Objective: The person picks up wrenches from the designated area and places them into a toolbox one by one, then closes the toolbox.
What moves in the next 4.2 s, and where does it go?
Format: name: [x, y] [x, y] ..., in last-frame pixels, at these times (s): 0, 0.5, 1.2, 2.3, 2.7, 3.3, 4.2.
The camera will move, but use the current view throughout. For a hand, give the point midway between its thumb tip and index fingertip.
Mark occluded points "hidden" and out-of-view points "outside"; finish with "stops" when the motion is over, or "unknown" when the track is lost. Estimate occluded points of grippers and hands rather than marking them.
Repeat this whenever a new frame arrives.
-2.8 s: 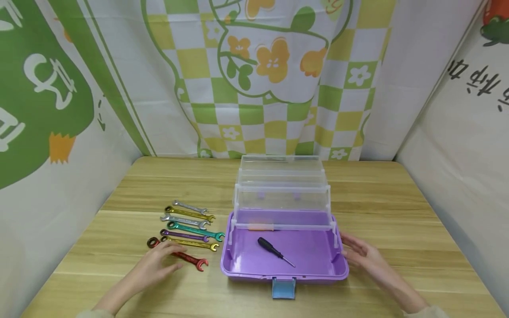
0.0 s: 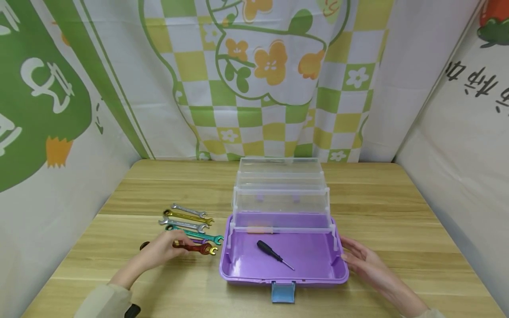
red wrench: [177, 246] [186, 227] [218, 210] [265, 203] [276, 205] [281, 209] [280, 210]
left hand: [187, 247] [198, 228] [228, 212] [273, 206] [283, 207] [286, 212] [284, 211]

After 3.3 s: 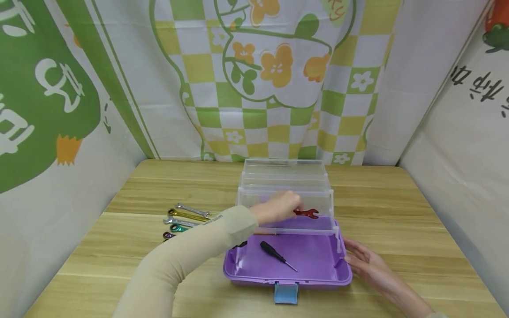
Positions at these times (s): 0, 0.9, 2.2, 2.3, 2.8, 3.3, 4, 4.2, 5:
left hand: [290, 213] [288, 212] [281, 209] [279, 209] [262, 211] [233, 217] [207, 234] [201, 237] [192, 242]

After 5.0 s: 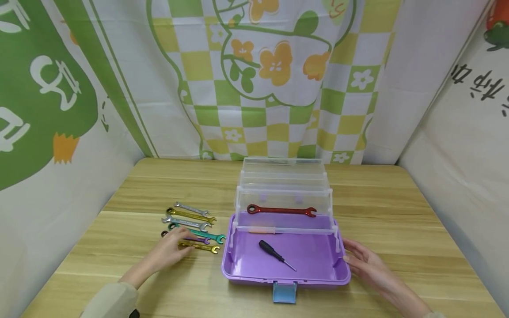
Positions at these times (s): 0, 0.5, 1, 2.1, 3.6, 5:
gold wrench: [191, 246] [191, 245] [192, 245] [191, 246] [193, 235] [242, 207]
left hand: [191, 241] [191, 244] [190, 243] [188, 246] [189, 236] [236, 208]

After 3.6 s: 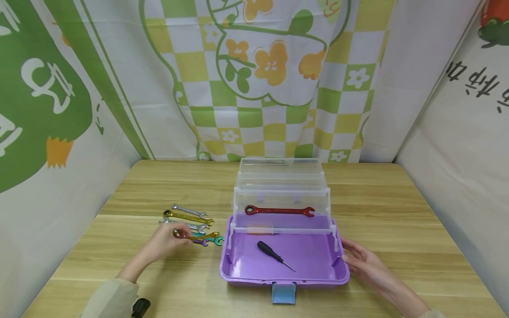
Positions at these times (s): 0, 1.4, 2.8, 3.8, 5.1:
gold wrench: [190, 238] [239, 208] [270, 214] stops
left hand: [187, 239] [233, 209] [266, 214] stops

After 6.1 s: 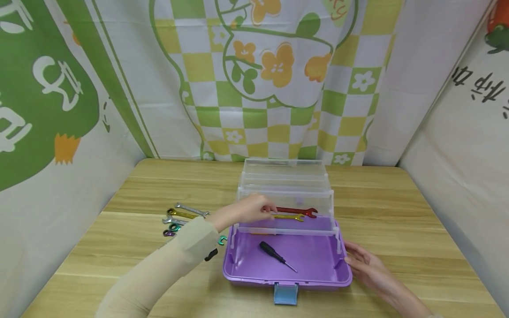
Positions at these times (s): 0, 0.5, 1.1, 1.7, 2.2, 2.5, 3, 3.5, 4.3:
left hand: [268, 214] [255, 211] [232, 213] [212, 221] [200, 229] [195, 234] [189, 236] stops

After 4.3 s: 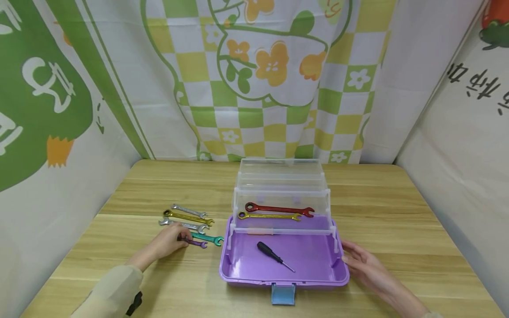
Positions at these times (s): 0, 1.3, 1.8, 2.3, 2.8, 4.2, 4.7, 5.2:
purple wrench: [184, 239] [181, 235] [184, 231] [195, 227] [211, 219] [256, 206] [273, 210] [279, 217]
left hand: [185, 240] [183, 236] [187, 231] [195, 227] [211, 219] [256, 208] [270, 212] [279, 218]

